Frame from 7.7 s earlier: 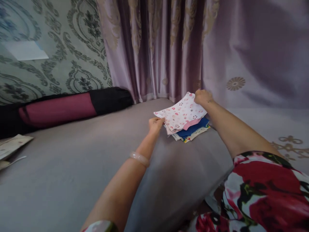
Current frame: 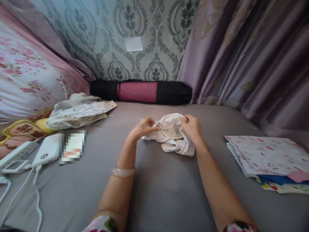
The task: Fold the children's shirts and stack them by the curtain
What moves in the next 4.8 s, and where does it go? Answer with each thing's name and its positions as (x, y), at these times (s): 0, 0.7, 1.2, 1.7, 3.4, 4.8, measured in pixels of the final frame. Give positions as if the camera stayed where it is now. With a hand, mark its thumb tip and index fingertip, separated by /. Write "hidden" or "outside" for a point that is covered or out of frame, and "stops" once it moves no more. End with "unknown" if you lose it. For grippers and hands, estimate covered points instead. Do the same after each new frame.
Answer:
white long-sleeved baby shirt with pastel print: (171, 132) (165, 122) (160, 109) (163, 104) (155, 150) (157, 142)
left hand: (159, 128)/(156, 124) (136, 91)/(136, 95) (122, 68)/(122, 70) (139, 76)/(138, 78) (123, 97)/(125, 101) (149, 113)/(148, 114)
right hand: (182, 118)/(181, 117) (197, 96)/(191, 95) (191, 74)/(190, 80) (189, 79)/(187, 84) (185, 99)/(181, 101) (165, 116)/(166, 116)

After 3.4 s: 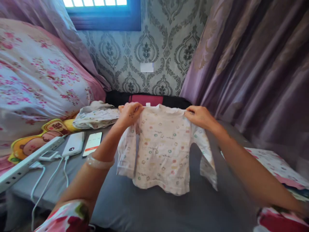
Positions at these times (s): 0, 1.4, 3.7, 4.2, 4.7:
white long-sleeved baby shirt with pastel print: (163, 148) (161, 147) (163, 142) stops
left hand: (143, 108)/(144, 111) (155, 122)/(154, 122) (183, 136)/(180, 131) (177, 136)/(175, 131) (153, 143)/(154, 137)
right hand: (187, 113)/(183, 114) (169, 125)/(170, 125) unknown

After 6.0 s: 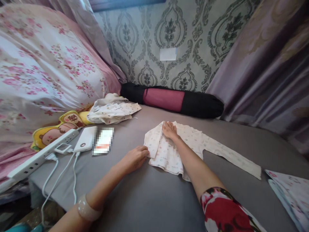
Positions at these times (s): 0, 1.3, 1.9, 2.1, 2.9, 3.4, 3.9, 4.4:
right hand: (163, 125)/(165, 123) (158, 128)/(161, 123) (158, 128)/(161, 123) (158, 128)/(161, 123) (204, 148)/(204, 152) (202, 151)/(202, 151) (202, 158)/(204, 167) (198, 177)/(205, 189)

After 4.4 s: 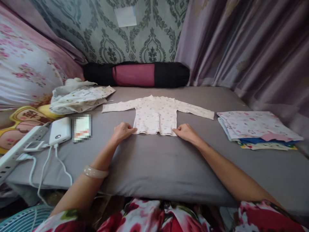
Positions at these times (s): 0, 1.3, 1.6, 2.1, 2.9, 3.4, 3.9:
left hand: (136, 129)/(132, 133) (158, 124)/(159, 118) (162, 129)/(160, 118) (169, 119)/(165, 112) (168, 119)/(166, 111) unknown
right hand: (174, 130)/(179, 136) (159, 125)/(160, 117) (162, 120)/(160, 118) (167, 98)/(164, 98) (174, 99)/(172, 96) (207, 112)/(205, 109) (205, 107)/(203, 106)

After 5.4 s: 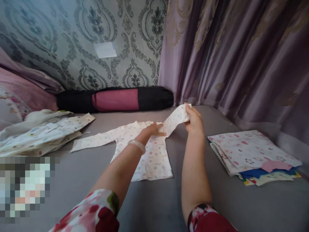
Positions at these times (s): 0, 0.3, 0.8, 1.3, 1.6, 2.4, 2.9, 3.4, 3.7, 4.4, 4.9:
left hand: (167, 135)/(163, 124) (167, 136)/(164, 124) (140, 129)/(139, 129) unknown
right hand: (185, 105)/(184, 104) (177, 105)/(177, 104) (158, 110)/(159, 112) (149, 115)/(144, 120) (178, 109)/(166, 112) (142, 134)/(145, 127) (151, 131)/(157, 125) (153, 131)/(158, 126) (140, 132)/(140, 126) (147, 133)/(149, 126) (151, 131)/(154, 124)

